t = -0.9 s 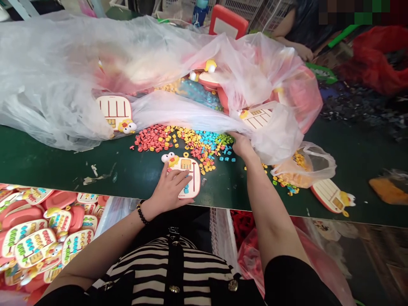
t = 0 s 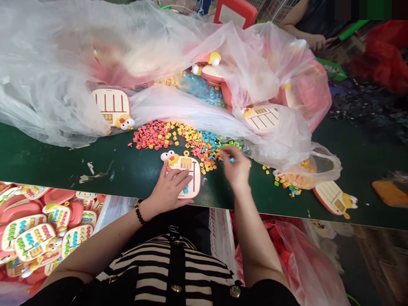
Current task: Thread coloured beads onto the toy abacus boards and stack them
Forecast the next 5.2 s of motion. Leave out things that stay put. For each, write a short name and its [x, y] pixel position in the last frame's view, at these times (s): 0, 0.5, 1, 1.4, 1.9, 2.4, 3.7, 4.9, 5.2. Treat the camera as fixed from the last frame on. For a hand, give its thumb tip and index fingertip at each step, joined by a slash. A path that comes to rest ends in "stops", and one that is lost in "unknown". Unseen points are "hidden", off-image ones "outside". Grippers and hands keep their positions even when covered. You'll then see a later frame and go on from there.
left hand: [193, 198]/[193, 178] [192, 197]/[193, 177] [200, 190]/[198, 176] [199, 186]/[196, 170] [200, 189]/[200, 174] [201, 188]/[199, 173] [198, 185]/[197, 179] [196, 185]/[197, 179] [194, 183]/[195, 179]
right hand: [221, 150]/[218, 148] [203, 166]/[197, 166] [226, 150]/[222, 145] [194, 169]/[186, 162] [222, 146]/[218, 146] [225, 144]/[221, 143] [195, 166]/[187, 164] [196, 156]/[192, 157] [195, 163]/[189, 159]

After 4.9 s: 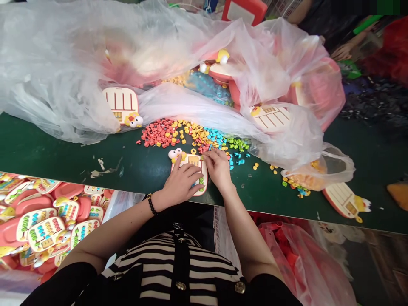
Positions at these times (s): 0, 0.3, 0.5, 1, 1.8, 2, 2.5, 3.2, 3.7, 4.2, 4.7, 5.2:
cream and red toy abacus board: [190, 173] [189, 174] [188, 174] [188, 174] [190, 175] [189, 175] [190, 176] [190, 176] [191, 176] [191, 177] [192, 178] [171, 184]
small green bead: hidden hidden hidden hidden [201, 190] [201, 190] [201, 190] [200, 190] [201, 190] [201, 190] [203, 190] [177, 208]
left hand: [202, 184]/[203, 178] [201, 181]/[202, 177] [201, 181]/[202, 177] [201, 182]/[203, 177] [202, 182]/[203, 173] [209, 188]/[210, 174] [183, 183]/[187, 175] [186, 186]/[188, 177] [191, 194]/[190, 176] [193, 197]/[193, 175] [194, 198]/[195, 175] [156, 199]/[158, 190]
right hand: [203, 155]/[199, 155] [201, 161]/[196, 158] [200, 163]/[196, 158] [200, 161]/[198, 158] [241, 169]/[237, 166] [254, 165]/[255, 167] [249, 166]/[252, 169] [215, 169]/[215, 164] [204, 161]/[200, 158] [204, 161]/[198, 157] [200, 162]/[200, 160] [192, 165]/[189, 158]

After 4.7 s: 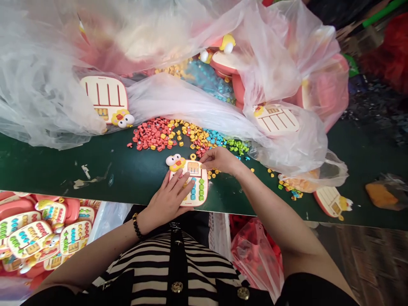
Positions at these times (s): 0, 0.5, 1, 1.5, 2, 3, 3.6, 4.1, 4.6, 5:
cream and red toy abacus board: [189, 182] [169, 184] hidden hidden hidden [17, 237] stops
cream and red toy abacus board: [226, 62] [226, 62] [226, 62] [221, 66] [168, 103] [190, 188] stops
small green bead: [201, 198] [176, 223] hidden hidden hidden hidden hidden hidden hidden hidden
left hand: [192, 206]/[194, 183] [152, 212]/[155, 206] [45, 194]/outside [221, 74]/[227, 67] [177, 123]/[186, 105] [198, 212]/[200, 191] [202, 211]/[203, 191] [198, 209]/[197, 192] [196, 209]/[196, 182] [195, 212]/[189, 180]
right hand: [199, 168]/[199, 166] [192, 179]/[189, 169] [225, 193]/[220, 188] [224, 196]/[217, 191] [224, 192]/[218, 188] [195, 143]/[189, 135] [207, 172]/[199, 168] [203, 187]/[199, 176] [213, 161]/[209, 160] [207, 169]/[203, 169]

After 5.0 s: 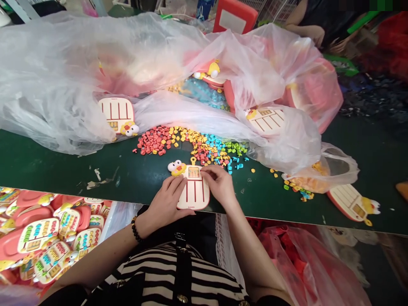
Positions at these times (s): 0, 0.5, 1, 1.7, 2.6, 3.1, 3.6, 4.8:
left hand: [195, 212]/[187, 180] [192, 216]/[185, 184] [186, 214]/[183, 196] [191, 214]/[188, 185] [189, 211]/[185, 189] [193, 214]/[187, 190] [191, 210]/[186, 194] [189, 214]/[185, 181]
right hand: [204, 168]/[201, 169] [201, 170]/[198, 167] [199, 190]/[200, 175] [207, 165]/[204, 162] [196, 178]/[188, 168] [207, 166]/[202, 162] [193, 195]/[191, 181] [197, 155]/[192, 155]

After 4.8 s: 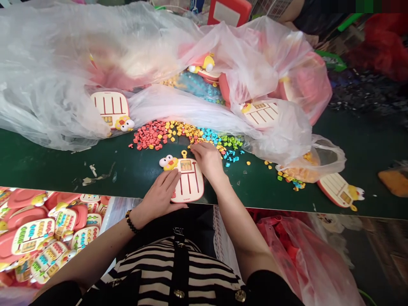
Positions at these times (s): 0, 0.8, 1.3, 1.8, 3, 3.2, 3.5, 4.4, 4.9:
small yellow bead: hidden hidden hidden hidden hidden [181, 181] hidden hidden [181, 189]
left hand: [188, 206]/[183, 174] [190, 200]/[187, 174] [185, 200]/[185, 175] [189, 201]/[186, 173] [188, 197]/[188, 180] [187, 197]/[185, 171] [190, 198]/[192, 172] [190, 197]/[189, 176] [191, 199]/[188, 169]
right hand: [195, 149]/[190, 149] [195, 167]/[187, 163] [189, 161]/[185, 150] [180, 139]/[174, 139] [188, 181]/[188, 166] [183, 183]/[178, 171] [210, 155]/[206, 153] [190, 176]/[188, 163] [214, 166]/[210, 160]

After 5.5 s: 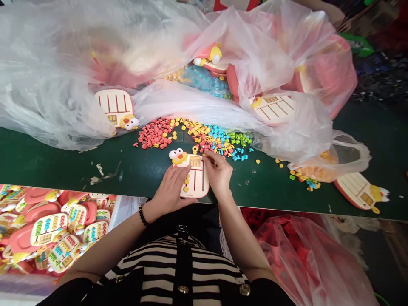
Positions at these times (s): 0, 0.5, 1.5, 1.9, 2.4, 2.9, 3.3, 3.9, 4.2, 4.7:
left hand: [197, 199]/[191, 166] [198, 199]/[191, 166] [198, 198]/[196, 173] [204, 195]/[198, 172] [203, 195]/[198, 167] [204, 196]/[199, 177] stops
right hand: [205, 155]/[201, 151] [204, 160]/[198, 158] [221, 148]/[221, 150] [199, 168]/[195, 160] [219, 148]/[214, 145] [203, 160]/[198, 156] [200, 181]/[193, 169] [222, 144]/[217, 145] [224, 145]/[219, 143] [212, 152]/[208, 146]

